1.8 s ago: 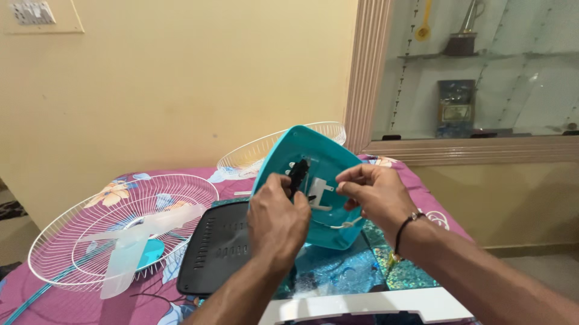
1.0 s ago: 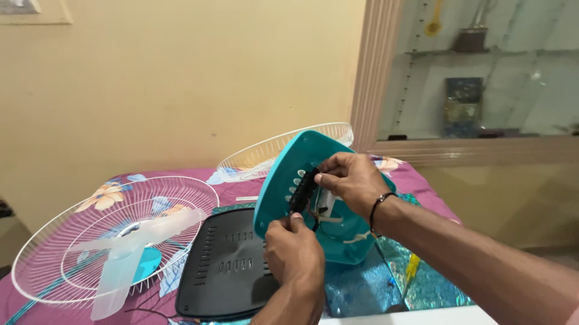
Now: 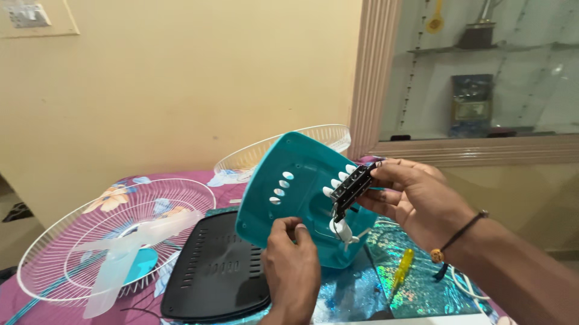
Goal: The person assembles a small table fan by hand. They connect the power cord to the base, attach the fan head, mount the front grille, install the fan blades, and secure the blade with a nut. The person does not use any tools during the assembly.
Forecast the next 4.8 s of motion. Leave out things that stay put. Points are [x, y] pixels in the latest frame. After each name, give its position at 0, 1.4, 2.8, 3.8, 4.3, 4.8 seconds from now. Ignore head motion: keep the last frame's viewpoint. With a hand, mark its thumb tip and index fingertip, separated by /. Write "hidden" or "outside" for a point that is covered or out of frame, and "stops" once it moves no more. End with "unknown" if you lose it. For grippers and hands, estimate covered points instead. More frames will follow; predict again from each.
teal table fan body with white rear grille: [299, 188] [305, 189] [309, 194] [316, 191] [318, 190] [310, 186]
black switch assembly with white buttons: [353, 187] [387, 217] [379, 239] [316, 288] stops
left hand: [299, 223]/[297, 223] [344, 220]/[353, 226] [289, 239]/[283, 269] [266, 191]/[260, 187] [283, 202]/[288, 197] [264, 194]/[267, 186]
right hand: [379, 167]/[371, 170] [410, 208]/[397, 212] [363, 223]/[361, 221] [365, 259]/[364, 251] [355, 212]/[366, 186] [358, 220]/[353, 201]

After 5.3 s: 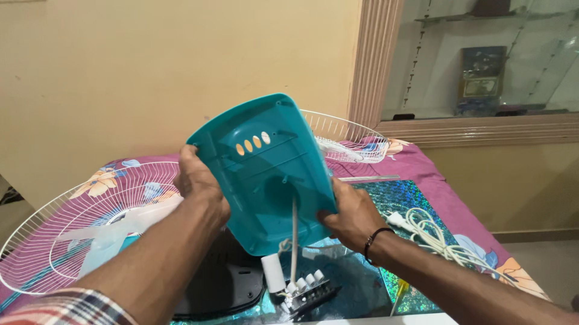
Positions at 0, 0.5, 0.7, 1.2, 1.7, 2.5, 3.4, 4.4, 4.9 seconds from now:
teal table fan body with white rear grille: [270, 172] [267, 169] [262, 172] [252, 171] [267, 173] [268, 156] [287, 139] [279, 180] [280, 183]
left hand: [189, 146]/[210, 150] [179, 158]/[199, 162] [171, 158]/[173, 166] [284, 159]/[218, 161] [330, 187]/[241, 152] [309, 177]/[266, 122] [289, 144]/[229, 86] [200, 185]/[188, 188] [187, 201]/[131, 192]
right hand: [318, 215]/[321, 194] [344, 158]/[352, 140] [349, 150]/[359, 107] [336, 157]/[337, 129] [346, 169]/[349, 159] [346, 167]/[351, 151] [380, 123]/[389, 109] [355, 176]/[350, 174] [341, 214]/[335, 209]

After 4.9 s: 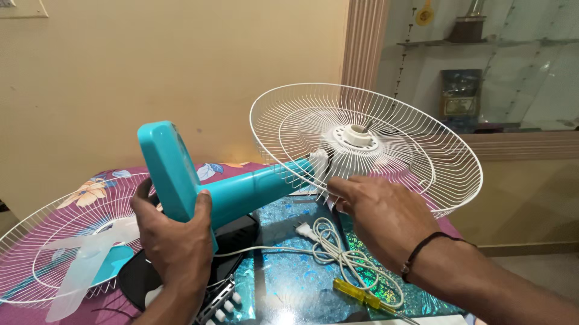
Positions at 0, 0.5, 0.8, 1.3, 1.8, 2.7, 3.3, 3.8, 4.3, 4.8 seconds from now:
teal table fan body with white rear grille: [288, 178] [288, 177] [289, 180] [289, 176] [292, 178] [291, 178] [290, 176] [289, 180] [311, 172] [313, 173]
black switch assembly with white buttons: [219, 302] [219, 302] [219, 302] [219, 302] [154, 303] hidden hidden hidden [152, 268] [152, 268]
bundled white power cord with plug: [344, 255] [344, 255] [344, 255] [344, 255] [344, 255] [344, 255] [344, 255] [344, 255] [344, 255] [363, 249]
left hand: [206, 192]/[154, 183] [210, 205]/[195, 215] [216, 251]/[192, 220] [204, 264]/[200, 239] [191, 241]/[199, 234] [229, 272]/[212, 244] [192, 258]/[192, 225] [179, 252]/[163, 227] [305, 251]/[326, 228] [328, 245]/[340, 230]
right hand: [344, 201]/[338, 198] [355, 241]/[352, 200] [366, 226]/[360, 191] [372, 224]/[359, 186] [374, 224]/[364, 183] [348, 222]/[349, 197] [329, 225]/[340, 200] [333, 233]/[335, 198] [356, 207]/[360, 189] [360, 212]/[360, 185]

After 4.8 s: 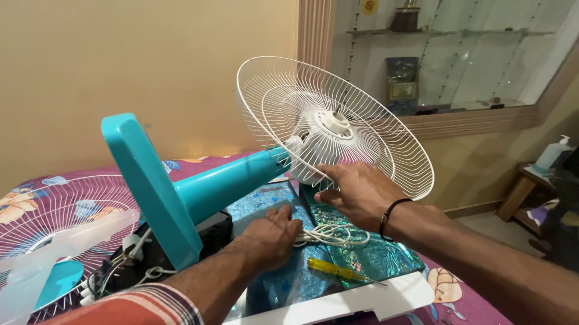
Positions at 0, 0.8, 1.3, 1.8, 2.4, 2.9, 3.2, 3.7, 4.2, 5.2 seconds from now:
teal table fan body with white rear grille: [270, 164] [262, 165] [231, 183] [242, 177] [252, 182] stops
bundled white power cord with plug: [324, 236] [251, 233] [19, 225] outside outside [125, 209] [172, 208] [245, 206] [385, 191] [164, 271]
left hand: [290, 236]/[300, 220] [228, 250]/[232, 225] [28, 244]/[66, 244] outside outside [156, 195]/[173, 215] [205, 218]/[229, 201] [268, 241]/[241, 174] [293, 277]/[268, 211] outside
right hand: [318, 200]/[317, 174] [311, 196]/[315, 174] [267, 248]/[268, 209] [274, 243]/[281, 206] [268, 250]/[290, 196] [208, 208]/[211, 201] [211, 207]/[212, 199] [279, 183]/[259, 204] [362, 162]/[347, 180] [213, 222]/[188, 226]

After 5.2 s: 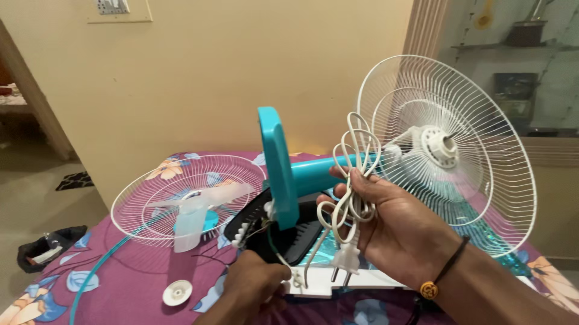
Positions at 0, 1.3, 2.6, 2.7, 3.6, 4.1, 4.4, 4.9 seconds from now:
teal table fan body with white rear grille: [375, 164] [375, 164] [375, 164] [375, 164] [375, 164] [392, 157] [384, 158] [366, 163]
bundled white power cord with plug: [353, 185] [165, 180] [173, 281] [173, 265] stops
left hand: [285, 274]/[279, 283] [171, 182]/[168, 178] [167, 252]/[173, 242] [180, 219]/[186, 212] [346, 239]/[345, 226] [387, 156]/[347, 137] [380, 187]/[355, 166] [381, 214]/[360, 198]
right hand: [360, 173]/[338, 176] [263, 241]/[259, 239] [284, 247]/[283, 244] [312, 231]/[308, 229] [526, 248]/[529, 239] [495, 209]/[500, 182] [531, 215]/[545, 194] [521, 211]/[519, 220]

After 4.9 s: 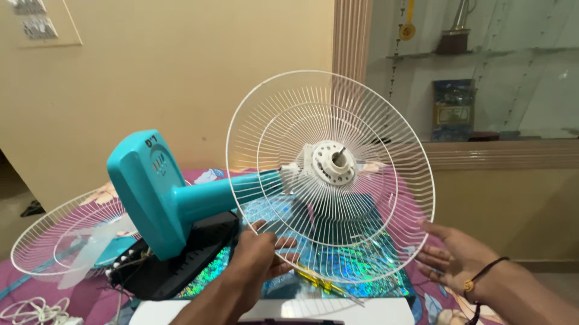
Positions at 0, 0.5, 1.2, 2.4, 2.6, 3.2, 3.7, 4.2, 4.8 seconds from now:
teal table fan body with white rear grille: [276, 183] [279, 182] [288, 181] [287, 183] [287, 184] [304, 177] [296, 185] [291, 180] [294, 185]
left hand: [273, 241]/[263, 222] [213, 191]/[207, 191] [246, 204]/[246, 165] [250, 211]/[255, 187] [249, 208]/[252, 183] [258, 193]/[266, 175] [250, 202]/[257, 177] [256, 206]/[259, 188] [255, 205]/[255, 198]
right hand: [424, 227]/[429, 235] [413, 257]/[410, 253] [424, 261]/[420, 258] [405, 224]/[402, 227] [413, 227]/[414, 229] [428, 243]/[428, 248] [412, 239]/[416, 243] [348, 152]/[363, 149] [359, 152]/[363, 174]

